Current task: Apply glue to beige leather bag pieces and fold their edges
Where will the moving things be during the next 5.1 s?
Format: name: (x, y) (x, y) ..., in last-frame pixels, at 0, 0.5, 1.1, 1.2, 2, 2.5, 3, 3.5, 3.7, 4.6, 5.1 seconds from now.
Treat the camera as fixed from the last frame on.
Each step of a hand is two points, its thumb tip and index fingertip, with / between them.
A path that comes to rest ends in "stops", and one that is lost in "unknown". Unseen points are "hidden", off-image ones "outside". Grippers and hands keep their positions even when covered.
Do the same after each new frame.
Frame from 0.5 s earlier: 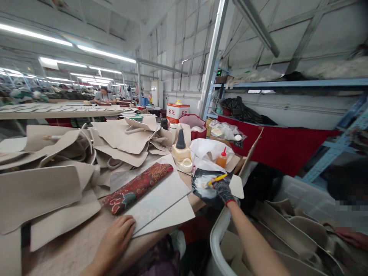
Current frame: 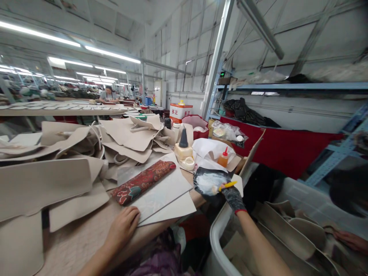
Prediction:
yellow-handled glue brush: (224, 186) (218, 187) (173, 201) (192, 189) (197, 185) (166, 201) (134, 226) (200, 180) (198, 180) (173, 196) (171, 200)
red patterned fabric piece with white backing: (161, 195) (161, 195) (161, 195) (161, 195) (161, 195) (161, 195) (161, 195) (161, 195) (161, 195) (153, 186) (152, 184)
left hand: (140, 216)/(140, 218) (139, 217)/(139, 222) (135, 221)/(134, 227) (135, 221)/(134, 227) (136, 221)/(134, 228) (127, 220)/(133, 207) (124, 215)/(129, 205) (130, 222)/(133, 228) (129, 221)/(132, 226) (124, 193)/(126, 190) (120, 196)/(121, 193)
right hand: (220, 184)/(220, 185) (216, 185)/(216, 187) (172, 196)/(173, 197) (186, 187)/(187, 189) (190, 186)/(191, 187) (158, 203)/(160, 204) (129, 227)/(132, 226) (195, 179)/(196, 180) (195, 181)/(196, 181) (176, 187)/(174, 196) (173, 194)/(174, 195)

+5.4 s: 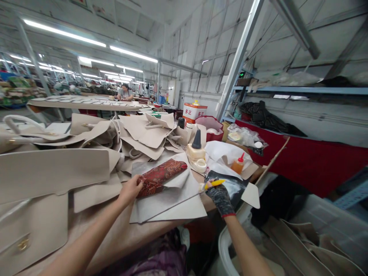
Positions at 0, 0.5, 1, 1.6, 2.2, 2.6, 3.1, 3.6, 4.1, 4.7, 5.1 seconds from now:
yellow-handled glue brush: (211, 185) (171, 197) (192, 193) (152, 211) (164, 206) (163, 207) (199, 187) (212, 181) (208, 184) (216, 179) (204, 186)
red patterned fabric piece with white backing: (168, 199) (168, 199) (168, 199) (168, 199) (168, 199) (168, 199) (168, 199) (168, 199) (168, 199) (172, 186) (159, 177)
left hand: (140, 183)/(142, 180) (134, 185)/(136, 181) (144, 209)/(148, 204) (140, 203)/(144, 198) (144, 209)/(147, 206) (143, 209)/(147, 205) (145, 212)/(145, 218) (141, 211)/(142, 217) (142, 209)/(142, 214) (143, 188)/(146, 187) (131, 187)/(134, 185)
right hand: (207, 182)/(209, 184) (175, 189)/(169, 190) (187, 193)/(189, 193) (147, 212)/(148, 212) (168, 202)/(168, 202) (165, 204)/(164, 203) (195, 187)/(195, 188) (207, 181)/(206, 181) (202, 184)/(203, 184) (212, 176)/(212, 180) (201, 184)/(201, 186)

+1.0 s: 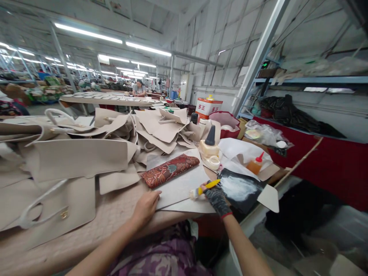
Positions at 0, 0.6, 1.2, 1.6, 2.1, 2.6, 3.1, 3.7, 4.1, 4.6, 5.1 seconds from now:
yellow-handled glue brush: (204, 188) (165, 200) (177, 197) (175, 198) (211, 182) (225, 178) (221, 180) (230, 176) (216, 183) (248, 187) (210, 187)
red patterned fabric piece with white backing: (181, 187) (181, 187) (181, 187) (181, 187) (181, 187) (181, 187) (181, 187) (186, 179) (172, 170) stops
left hand: (158, 197)/(161, 194) (154, 192)/(157, 187) (158, 197)/(160, 196) (156, 197)/(160, 195) (158, 200)/(158, 206) (154, 199)/(156, 205) (155, 197)/(156, 202) (156, 178)/(159, 178) (145, 177)/(148, 175) (162, 197)/(163, 199) (162, 198)/(161, 202)
right hand: (199, 187)/(201, 188) (161, 200)/(162, 201) (180, 194)/(180, 193) (178, 195)/(177, 194) (207, 182)/(207, 183) (219, 178)/(219, 178) (214, 180)/(215, 180) (226, 173)/(226, 177) (213, 179)/(213, 182) (241, 183)/(243, 186) (205, 187)/(204, 188)

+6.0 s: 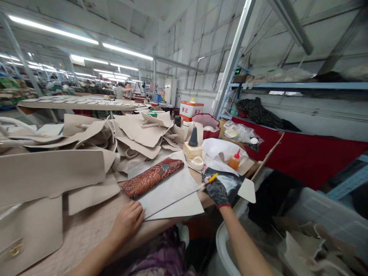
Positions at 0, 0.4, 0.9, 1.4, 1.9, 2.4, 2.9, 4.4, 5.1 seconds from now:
yellow-handled glue brush: (209, 181) (186, 192) (169, 198) (151, 213) (176, 197) (184, 193) (201, 185) hidden (172, 198)
red patterned fabric piece with white backing: (167, 195) (167, 195) (167, 195) (167, 195) (167, 195) (163, 194) (155, 178) stops
left hand: (143, 211)/(141, 216) (143, 211)/(141, 217) (138, 207)/(141, 201) (136, 208)/(140, 203) (141, 216)/(141, 216) (140, 204)/(141, 207) (129, 190)/(130, 189) (142, 216)/(139, 220) (139, 214)/(142, 210)
right hand: (206, 180)/(207, 181) (182, 193)/(181, 193) (162, 202)/(164, 201) (147, 213)/(149, 213) (169, 196)/(171, 198) (184, 187)/(184, 192) (196, 183)/(196, 185) unknown

